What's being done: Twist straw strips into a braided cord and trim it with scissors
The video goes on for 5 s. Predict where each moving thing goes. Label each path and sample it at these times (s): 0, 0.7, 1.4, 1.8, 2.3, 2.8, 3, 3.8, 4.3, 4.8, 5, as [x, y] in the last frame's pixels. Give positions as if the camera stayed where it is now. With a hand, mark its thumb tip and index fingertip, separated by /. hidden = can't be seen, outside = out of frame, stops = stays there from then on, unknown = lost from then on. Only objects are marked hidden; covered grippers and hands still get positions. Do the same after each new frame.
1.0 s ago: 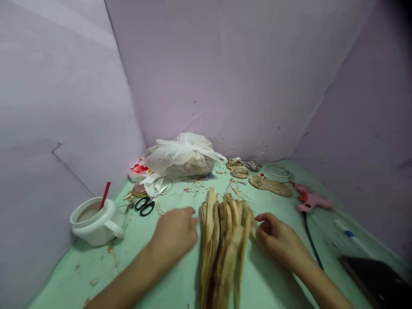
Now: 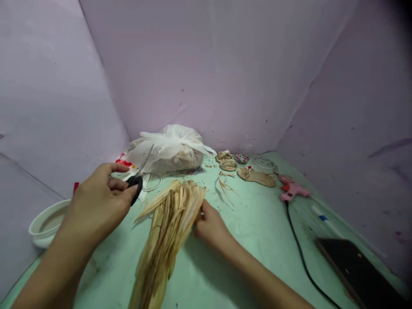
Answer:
bundle of dried straw strips: [165, 236] [159, 226] stops
black-handled scissors: [138, 176] [183, 207] [213, 234] [218, 245] [222, 255] [225, 257] [225, 260] [179, 212] [188, 212] [172, 207] [167, 199]
dried straw strip: hidden [239, 245] [248, 288] [277, 282] [284, 295] outside outside [256, 272] [242, 257] [248, 241] [261, 246]
wide dried straw strip: hidden [198, 213] [198, 213] [198, 213] [198, 213] [198, 213] [198, 213] [198, 213] [198, 213] [217, 217] [233, 227]
left hand: [142, 185]/[131, 171] [194, 210]/[186, 202] [226, 246]/[215, 227] [218, 260]/[222, 259] [219, 278]/[226, 250] [217, 281]/[225, 288] [218, 284]/[226, 291] [194, 220]/[191, 203] [183, 224]/[185, 214] [166, 215]/[168, 212] [164, 206]/[165, 199]
right hand: [191, 219]/[188, 206] [233, 241]/[228, 229] [230, 250]/[222, 254] [241, 225]/[236, 234] [232, 242]/[230, 251] [238, 243]/[244, 259] [237, 244]/[243, 260] [230, 263]/[230, 270] [202, 209]/[205, 218] [219, 198]/[223, 201] [231, 199]/[239, 204]

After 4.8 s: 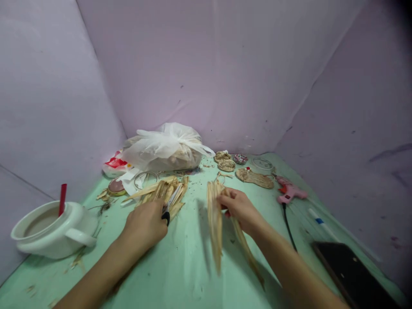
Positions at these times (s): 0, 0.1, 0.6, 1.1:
black-handled scissors: [168, 209] [164, 201] [195, 226] [201, 236]
dried straw strip: [246, 245] [259, 252] [246, 216] hidden
wide dried straw strip: [215, 223] [232, 236] [257, 240] [258, 247]
left hand: [162, 217]/[164, 214] [160, 208]/[161, 201] [206, 237]/[202, 236] [201, 252]/[203, 253]
right hand: [217, 200]/[221, 203] [230, 202]/[237, 208] [229, 214]/[231, 217] [227, 215]/[220, 227]

